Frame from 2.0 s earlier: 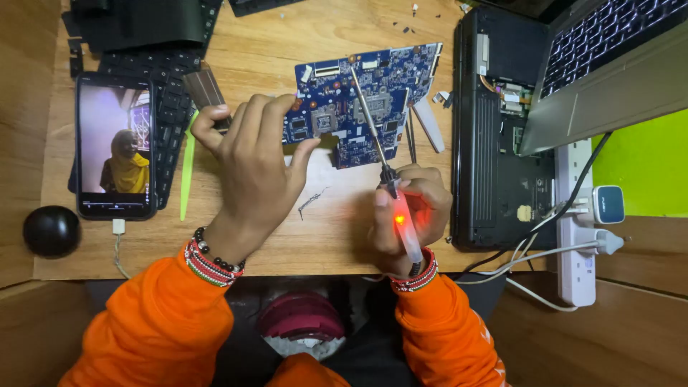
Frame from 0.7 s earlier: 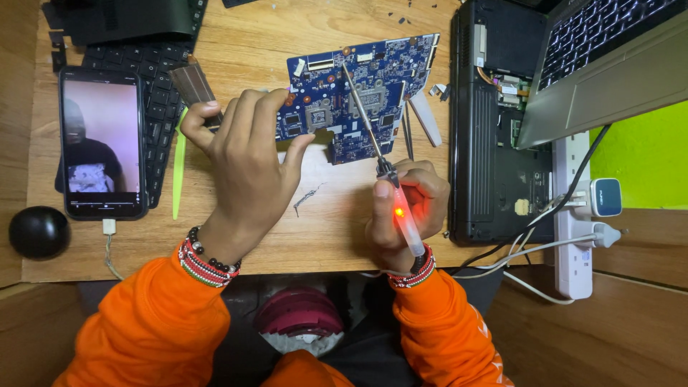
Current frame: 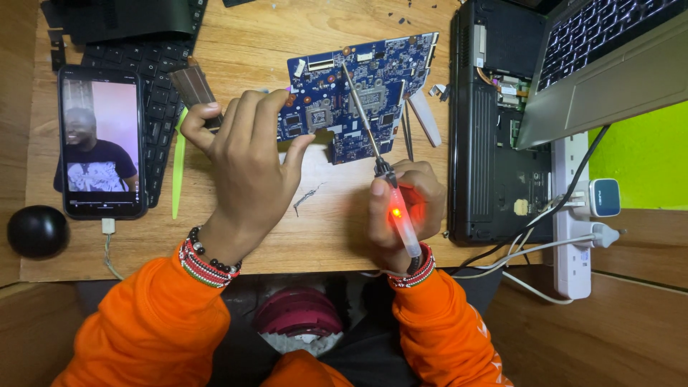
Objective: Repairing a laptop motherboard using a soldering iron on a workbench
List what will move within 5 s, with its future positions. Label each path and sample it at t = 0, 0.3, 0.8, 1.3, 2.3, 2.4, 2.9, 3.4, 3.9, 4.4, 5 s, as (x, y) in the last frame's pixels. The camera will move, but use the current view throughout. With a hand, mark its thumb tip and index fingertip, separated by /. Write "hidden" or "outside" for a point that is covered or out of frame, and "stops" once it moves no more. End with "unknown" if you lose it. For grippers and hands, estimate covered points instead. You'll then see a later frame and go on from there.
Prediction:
soldering iron with translucent handle: (383, 169) (387, 166) (390, 169) (396, 161) (392, 161) (392, 161) (398, 164) (390, 164) (389, 162) (389, 166) (384, 170)
right hand: (379, 182)/(399, 183) (386, 180)/(404, 181) (388, 184)/(406, 183) (391, 178)/(413, 173) (391, 175)/(408, 171) (393, 173)/(409, 172) (394, 180)/(415, 176) (387, 179)/(407, 174) (387, 178)/(406, 174) (387, 182)/(405, 178) (382, 185)/(401, 179)

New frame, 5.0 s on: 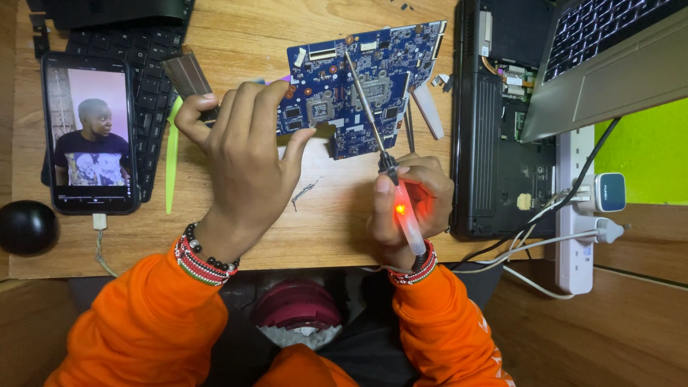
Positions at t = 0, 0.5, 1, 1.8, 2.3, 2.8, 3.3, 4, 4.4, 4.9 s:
soldering iron with translucent handle: (387, 164) (385, 164) (380, 165) (377, 165) (386, 164) (397, 152) (421, 147) (413, 153) stops
right hand: (385, 180)/(404, 174) (384, 180)/(403, 174) (375, 179)/(393, 177) (372, 181)/(389, 178) (380, 179)/(398, 179) (382, 168)/(409, 167) (420, 179)/(440, 153) (421, 182)/(436, 166) (416, 182)/(431, 166) (414, 182)/(431, 165)

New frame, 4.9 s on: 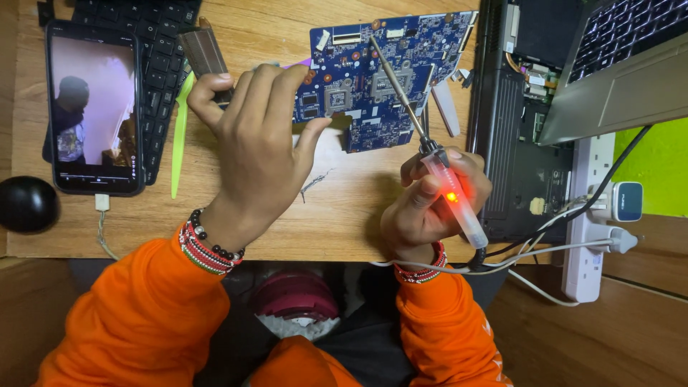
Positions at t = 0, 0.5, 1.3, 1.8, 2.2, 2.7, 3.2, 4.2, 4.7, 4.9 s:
soldering iron with translucent handle: (429, 148) (428, 147) (428, 147) (426, 146) (427, 146) (427, 147) (434, 149) (413, 157) (407, 156) (406, 155)
right hand: (434, 180)/(451, 162) (433, 179)/(450, 162) (436, 180)/(451, 164) (434, 180)/(450, 161) (433, 181)/(449, 162) (433, 182)/(450, 162) (437, 184)/(458, 163) (415, 175)/(436, 175) (411, 176)/(431, 171) (410, 174)/(429, 170)

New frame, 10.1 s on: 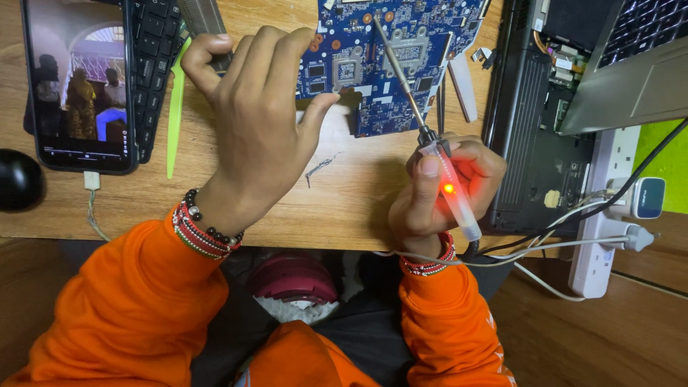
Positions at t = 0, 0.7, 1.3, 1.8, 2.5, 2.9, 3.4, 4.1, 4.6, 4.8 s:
soldering iron with translucent handle: (427, 138) (428, 137) (429, 136) (432, 139) (431, 140) (428, 137) (440, 126) (439, 125) (435, 114) (450, 112)
blue laptop motherboard: (384, 57) (384, 57) (383, 57) (383, 57) (383, 57) (383, 56) (384, 57) (384, 58) (378, 78) (375, 84)
left hand: (341, 94)/(314, 44) (342, 92)/(314, 44) (340, 96)/(313, 44) (341, 95)/(313, 43) (341, 95)/(312, 44) (342, 95)/(312, 43) (342, 96)/(314, 43) (343, 101)/(316, 41) (344, 112)/(318, 48) (341, 114)/(316, 55)
right hand: (434, 161)/(452, 153) (434, 160)/(453, 154) (434, 160)/(454, 153) (436, 160)/(455, 159) (436, 161)/(455, 158) (435, 159)/(454, 153) (440, 155)/(462, 148) (440, 154)/(460, 146) (433, 138)/(453, 132) (450, 134)/(467, 130)

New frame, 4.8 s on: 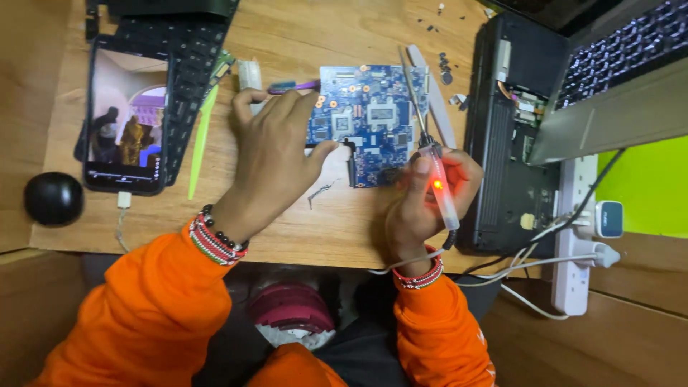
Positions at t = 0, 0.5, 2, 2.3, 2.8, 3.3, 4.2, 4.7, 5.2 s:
soldering iron with translucent handle: (427, 144) (430, 140) (458, 107) (456, 106) (464, 108) (471, 108) (420, 128) (436, 136) (404, 143)
grey nail file: (434, 97) (434, 97) (434, 97) (434, 97) (434, 97) (442, 89) (296, 78) (308, 64) (309, 64)
left hand: (339, 147)/(319, 100) (329, 151)/(315, 104) (333, 151)/(312, 97) (337, 140)/(316, 92) (344, 135)/(338, 102) (349, 139)/(343, 103) (305, 98)/(326, 105) (313, 120)/(320, 87) (297, 103)/(319, 84)
right hand: (427, 161)/(442, 159) (464, 153)/(444, 153) (436, 126)/(432, 110) (435, 126)/(427, 119) (433, 120)/(434, 111) (447, 129)/(442, 108) (386, 169)/(399, 125) (430, 167)/(455, 149) (424, 171)/(426, 153)

